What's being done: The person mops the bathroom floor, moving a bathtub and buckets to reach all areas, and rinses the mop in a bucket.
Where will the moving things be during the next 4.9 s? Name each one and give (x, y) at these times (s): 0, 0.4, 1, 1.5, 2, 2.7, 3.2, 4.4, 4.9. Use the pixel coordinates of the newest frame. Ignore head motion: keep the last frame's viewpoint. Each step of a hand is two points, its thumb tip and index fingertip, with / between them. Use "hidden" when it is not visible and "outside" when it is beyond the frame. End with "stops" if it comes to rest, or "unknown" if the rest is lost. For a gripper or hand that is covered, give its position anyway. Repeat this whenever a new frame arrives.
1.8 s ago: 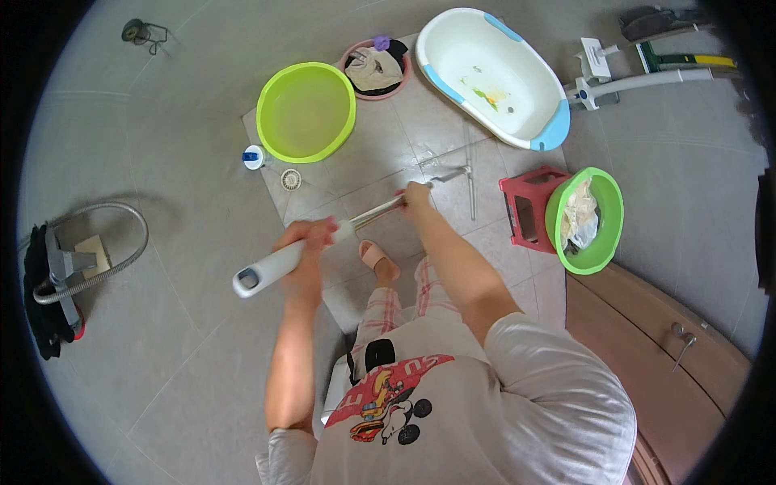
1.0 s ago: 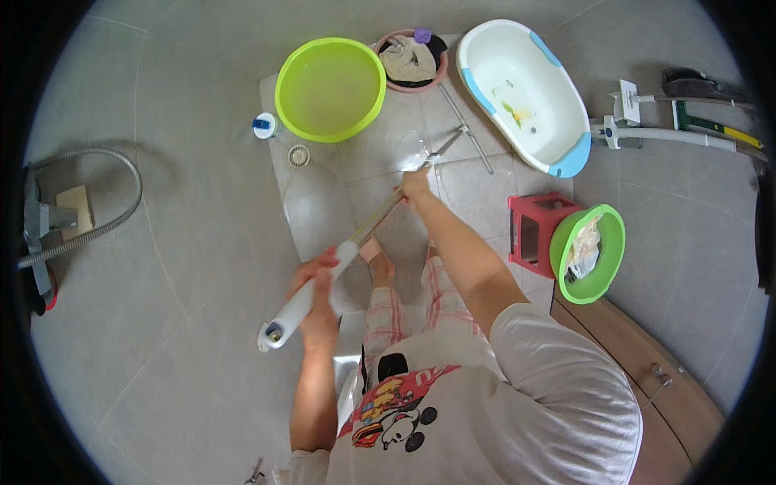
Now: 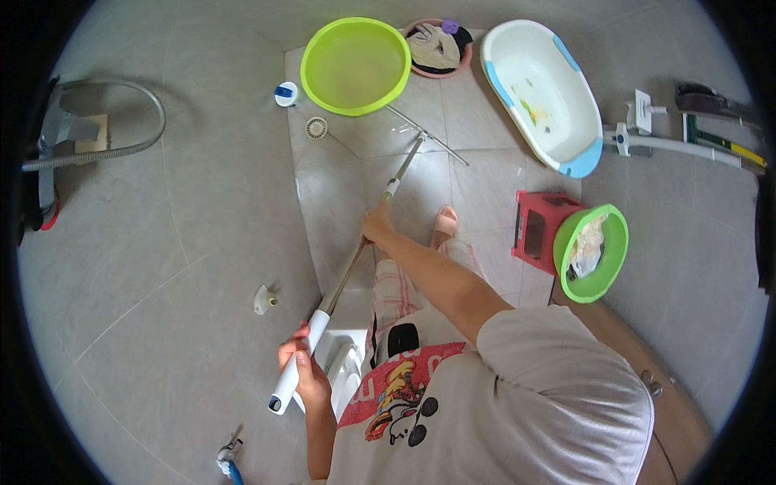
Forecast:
long-handled floor squeegee with white grip: (359, 250) (412, 214) (238, 225) (292, 248) (445, 224) (224, 253) (242, 253) (171, 189) (344, 130)
left hand: (299, 353)/(303, 347) (361, 232)/(362, 226) (151, 266)/(160, 273) (208, 312)/(212, 311) (415, 244)/(416, 239) (145, 304)/(156, 306) (162, 303)/(169, 302) (202, 154)/(208, 149) (366, 121)/(359, 131)
right hand: (363, 219)/(379, 207) (440, 193)/(436, 196) (271, 198)/(282, 196) (317, 217)/(321, 214) (465, 205)/(462, 205) (252, 213)/(266, 212) (275, 221)/(289, 217) (131, 211)/(110, 175) outside

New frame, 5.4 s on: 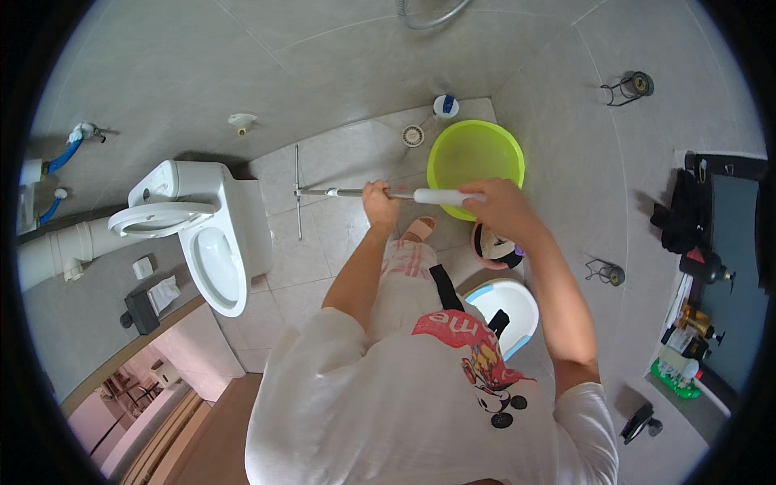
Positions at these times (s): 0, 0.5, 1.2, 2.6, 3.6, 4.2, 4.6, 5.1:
long-handled floor squeegee with white grip: (398, 194) (516, 175) (483, 186) (462, 147) (357, 37) (371, 170) stops
left hand: (399, 190)/(389, 190) (536, 170)/(524, 171) (504, 195)/(500, 188) (478, 166)/(480, 157) (384, 39)/(375, 36) (408, 140)/(402, 137) (425, 241)/(421, 236) (453, 298)/(450, 290)
right hand: (474, 205)/(470, 193) (625, 190)/(622, 181) (606, 223)/(601, 208) (604, 198)/(607, 153) (434, 272)/(433, 267) (396, 316)/(394, 313) (401, 336)/(398, 331) (400, 357)/(397, 351)

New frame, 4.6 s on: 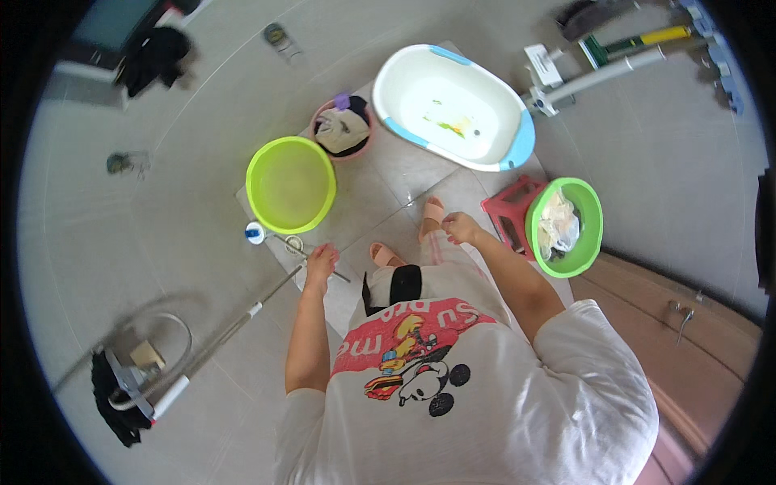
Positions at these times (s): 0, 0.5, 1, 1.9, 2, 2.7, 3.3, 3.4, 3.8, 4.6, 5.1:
left hand: (330, 245)/(332, 246) (378, 188)/(375, 191) (394, 151)/(391, 151) (378, 132)/(374, 137) (378, 132)/(375, 137) (374, 133)/(370, 136) (370, 119)/(366, 122) (371, 118)/(366, 120) (377, 110)/(373, 113) (384, 109)/(375, 105) (374, 93)/(369, 96)
right hand: (440, 226)/(441, 225) (479, 203)/(476, 206) (471, 215)/(467, 218) (512, 168)/(520, 180) (513, 166)/(518, 178) (512, 172)/(506, 177) (494, 186)/(486, 190) (495, 185)/(487, 188) (500, 179)/(491, 184) (500, 176)/(487, 188) (476, 194)/(461, 199)

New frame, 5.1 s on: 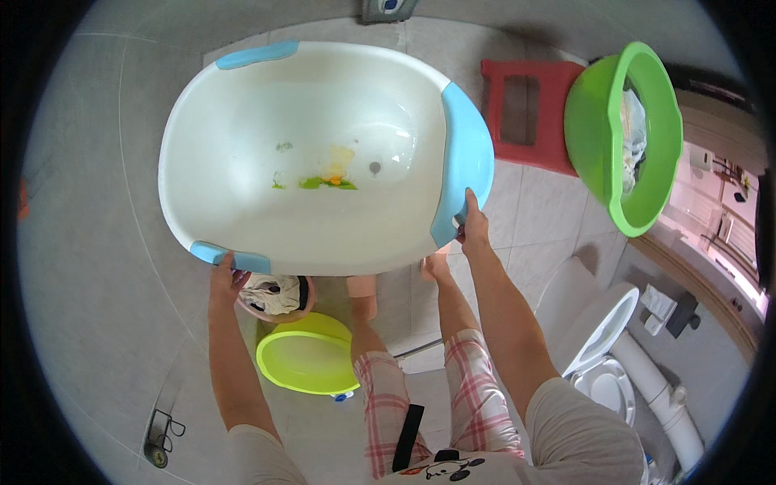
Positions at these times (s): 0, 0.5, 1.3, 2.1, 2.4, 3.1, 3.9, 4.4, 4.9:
long-handled floor squeegee with white grip: (418, 349) (418, 349) (418, 349) (418, 349) (418, 349) (418, 349) (418, 349) (422, 451) (446, 452)
white and blue baby bathtub: (325, 160) (362, 232) (496, 293) (566, 316) (568, 306) (586, 322) stops
left hand: (231, 252)/(233, 255) (242, 257)/(241, 258) (327, 283)/(308, 269) (467, 283)/(454, 260) (500, 265)/(489, 245) (407, 310)/(396, 284) (341, 453)/(353, 450) outside/(424, 482) outside
right hand: (470, 191)/(458, 209) (475, 272)/(461, 278) (503, 328)/(490, 327) (495, 366)/(482, 359) (498, 361)/(486, 353) (487, 335)/(483, 328) (375, 350)/(390, 345) (346, 445)/(346, 420) (377, 465)/(378, 446)

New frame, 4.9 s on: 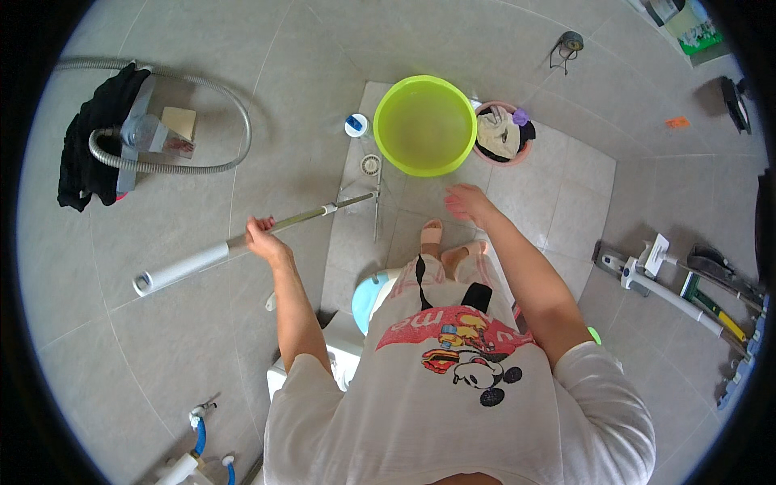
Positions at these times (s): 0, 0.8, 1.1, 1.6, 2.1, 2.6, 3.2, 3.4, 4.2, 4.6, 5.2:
long-handled floor squeegee with white grip: (273, 227) (471, 169) (549, 242) (574, 267) (563, 251) (588, 227) (554, 223) (574, 211) (523, 225) (546, 215) (551, 193)
left hand: (249, 215)/(261, 222) (519, 175)/(510, 182) (578, 273)/(590, 267) (593, 296)/(602, 295) (608, 273)/(616, 274) (613, 250)/(621, 251) (585, 255)/(593, 253) (601, 234)/(607, 234) (548, 266)/(555, 260) (566, 281)/(574, 265) (574, 242)/(583, 238)
right hand: (449, 186)/(448, 189) (494, 180)/(483, 183) (564, 241)/(563, 238) (589, 266)/(588, 263) (574, 242)/(574, 241) (603, 226)/(603, 223) (565, 214)/(564, 213) (592, 203)/(590, 202) (540, 211)/(543, 210) (557, 194)/(564, 190) (565, 171)/(562, 171)

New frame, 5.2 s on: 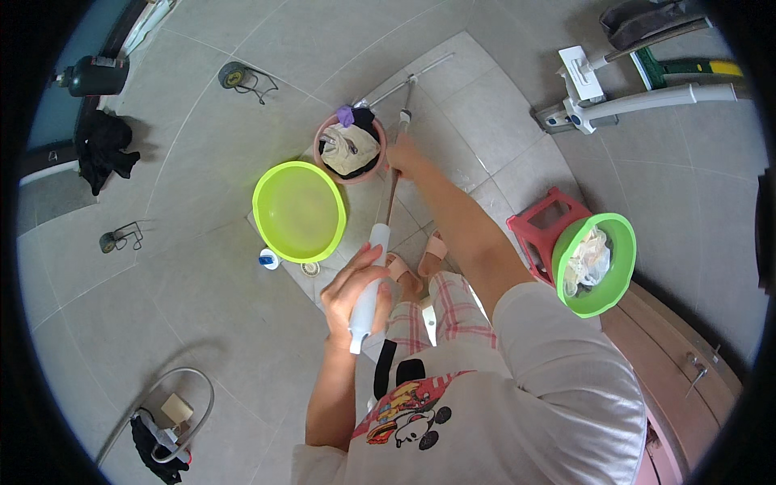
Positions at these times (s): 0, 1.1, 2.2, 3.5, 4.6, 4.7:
long-handled floor squeegee with white grip: (390, 188) (426, 224) (387, 269) (362, 248) (379, 243) (383, 245)
left hand: (379, 286)/(384, 274) (369, 299)/(374, 289) (305, 318)/(304, 315) (283, 329)/(283, 326) (308, 374)/(307, 355) (320, 376)/(319, 354)
right hand: (385, 148)/(387, 147) (459, 185)/(462, 182) (431, 238)/(420, 237) (390, 215)/(392, 218) (390, 215)/(394, 215) (395, 208)/(400, 206)

